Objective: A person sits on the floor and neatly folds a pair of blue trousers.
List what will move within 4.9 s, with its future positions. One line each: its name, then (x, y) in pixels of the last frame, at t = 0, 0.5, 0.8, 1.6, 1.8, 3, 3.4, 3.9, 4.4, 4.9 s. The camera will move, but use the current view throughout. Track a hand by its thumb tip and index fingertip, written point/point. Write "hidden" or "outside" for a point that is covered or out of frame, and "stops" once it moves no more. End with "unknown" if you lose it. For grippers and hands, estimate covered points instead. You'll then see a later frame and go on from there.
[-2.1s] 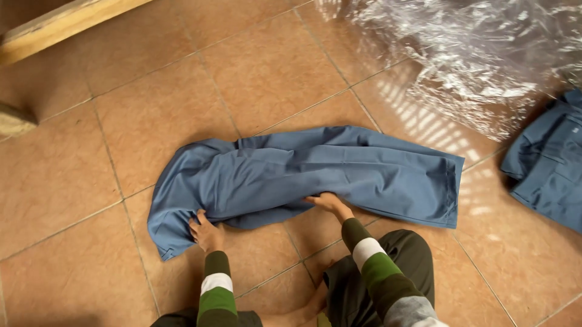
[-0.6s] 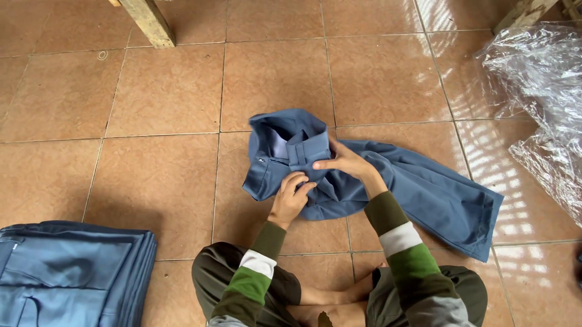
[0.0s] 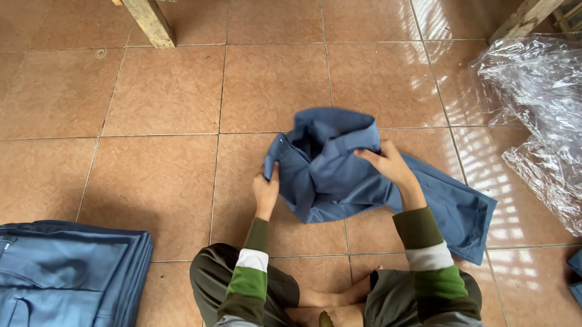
blue trousers: (359, 177) (362, 179) (358, 182) (376, 178) (374, 177) (352, 174) (324, 143) (318, 141) (326, 140) (329, 143)
left hand: (276, 159)/(274, 181) (296, 167)/(289, 158) (311, 176)/(304, 165) (314, 126)/(302, 118) (311, 130)/(295, 105) (341, 123)/(320, 96) (292, 82)/(263, 64) (255, 70)/(227, 61) (245, 67)/(218, 62) (221, 69)/(195, 65)
right hand: (354, 152)/(372, 165) (363, 133)/(388, 130) (342, 141)/(361, 140) (333, 131)/(341, 111) (326, 140)/(329, 112) (347, 145)/(347, 124) (342, 169)/(346, 155) (381, 150)/(388, 158) (413, 164)/(414, 152) (465, 147)/(464, 142)

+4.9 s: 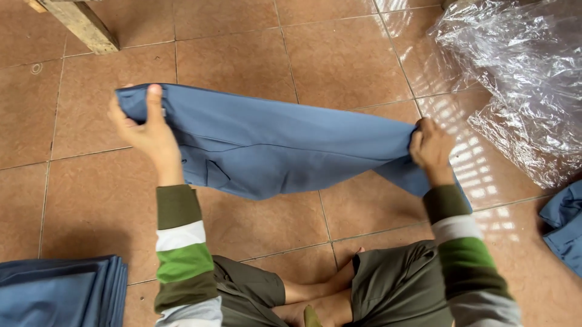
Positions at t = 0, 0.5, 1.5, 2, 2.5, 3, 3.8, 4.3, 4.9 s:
blue trousers: (286, 145) (278, 139) (299, 106) (291, 165) (282, 176) (273, 172) (263, 169) (239, 165) (241, 169)
left hand: (157, 86)/(127, 85) (139, 77)/(113, 75) (121, 109)/(112, 107) (146, 197)/(141, 201) (193, 200)/(168, 200) (257, 198)/(235, 183) (297, 197)/(295, 194) (232, 188)/(228, 190) (291, 174)/(278, 163)
right hand: (418, 131)/(417, 126) (397, 170)/(403, 166) (475, 123)/(479, 110) (393, 205)/(393, 192) (374, 201)/(374, 187) (402, 192)/(410, 173) (400, 172)/(397, 155) (377, 195)/(377, 184) (369, 191)/(384, 186)

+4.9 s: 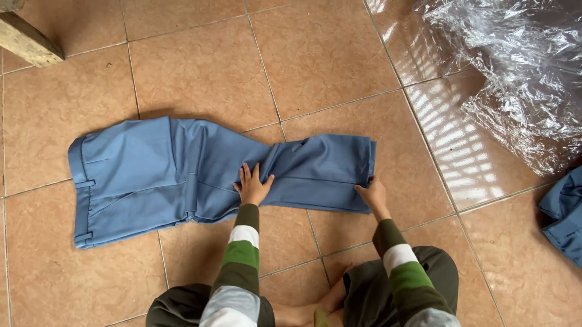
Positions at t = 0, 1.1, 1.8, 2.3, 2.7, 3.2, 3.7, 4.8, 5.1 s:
blue trousers: (218, 173) (220, 178) (194, 185) (195, 178) (192, 179) (186, 184) (183, 186) (191, 178) (187, 177)
left hand: (272, 175)/(258, 164) (296, 197)/(291, 190) (299, 191)/(295, 184) (272, 191)/(277, 192) (273, 192)/(278, 205) (268, 195)/(278, 198) (263, 194)/(267, 205) (293, 190)/(290, 187) (295, 188)/(289, 188)
right hand: (354, 186)/(369, 180) (352, 174)/(354, 160) (305, 197)/(302, 186) (311, 191)/(305, 186) (292, 193)/(287, 184) (275, 203)/(272, 189) (275, 210)/(265, 188) (288, 199)/(283, 174) (293, 195)/(280, 173)

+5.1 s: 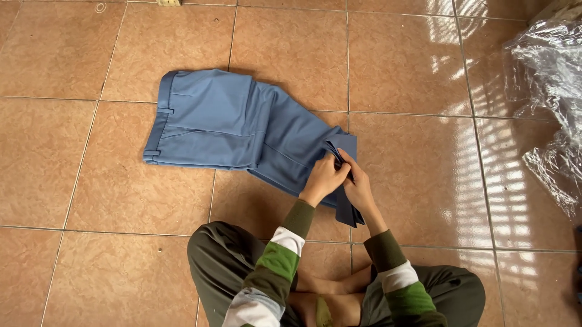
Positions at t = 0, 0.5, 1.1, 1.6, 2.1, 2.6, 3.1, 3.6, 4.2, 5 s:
blue trousers: (257, 130) (259, 129) (262, 133) (260, 132) (259, 133) (299, 138) (291, 144) (280, 157) (285, 161) (294, 158)
left hand: (349, 166)/(340, 167) (329, 142)/(331, 132) (348, 144)/(334, 133) (335, 139)/(331, 134) (344, 132)/(336, 115) (300, 208)/(307, 206) (275, 161)/(269, 168) (285, 211)/(280, 207) (286, 182)/(269, 158) (291, 176)/(270, 156)
right hand: (344, 173)/(339, 149) (337, 175)/(341, 148) (342, 176)/(343, 157) (335, 177)/(345, 165) (355, 173)/(357, 167) (439, 150)/(440, 132) (442, 165)/(440, 158) (424, 182)/(426, 177) (350, 202)/(358, 187) (335, 196)/(343, 179)

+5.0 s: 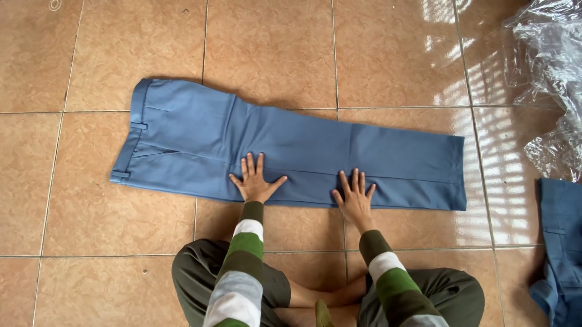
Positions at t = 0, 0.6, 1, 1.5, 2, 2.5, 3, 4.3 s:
blue trousers: (286, 156) (270, 168) (273, 166) (274, 165) (271, 168) (272, 162) stops
left hand: (286, 176)/(261, 155) (302, 173)/(286, 144) (266, 154)/(238, 136) (309, 157)/(290, 134) (251, 145)/(220, 128) (294, 175)/(277, 155) (252, 172)/(225, 156) (288, 171)/(270, 151)
right hand: (333, 192)/(341, 173) (328, 170)/(334, 154) (401, 169)/(418, 157) (327, 157)/(329, 140) (407, 143)/(424, 130) (344, 183)/(353, 164) (401, 178)/(418, 164) (431, 165)/(437, 169)

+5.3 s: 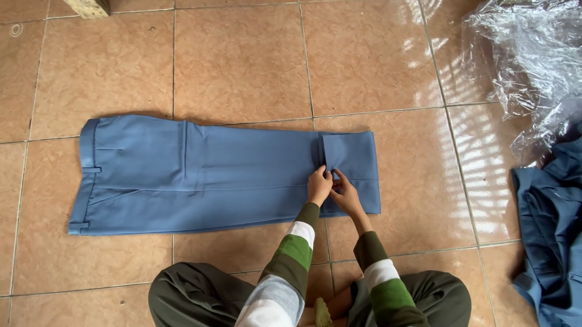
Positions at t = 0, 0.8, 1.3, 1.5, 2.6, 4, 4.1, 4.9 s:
blue trousers: (229, 177) (224, 174) (209, 181) (200, 182) (185, 183) (242, 183) stops
left hand: (329, 172)/(325, 167) (304, 170)/(301, 164) (270, 178)/(267, 171) (252, 178)/(248, 173) (197, 183)/(192, 178) (288, 188)/(275, 167) (288, 189)/(273, 168) (273, 167)/(258, 149)
right hand: (327, 189)/(336, 170) (356, 184)/(365, 165) (338, 183)/(348, 176) (337, 181)/(337, 178) (304, 182)/(313, 179) (309, 190)/(314, 169) (327, 187)/(337, 165) (287, 168)/(290, 147)

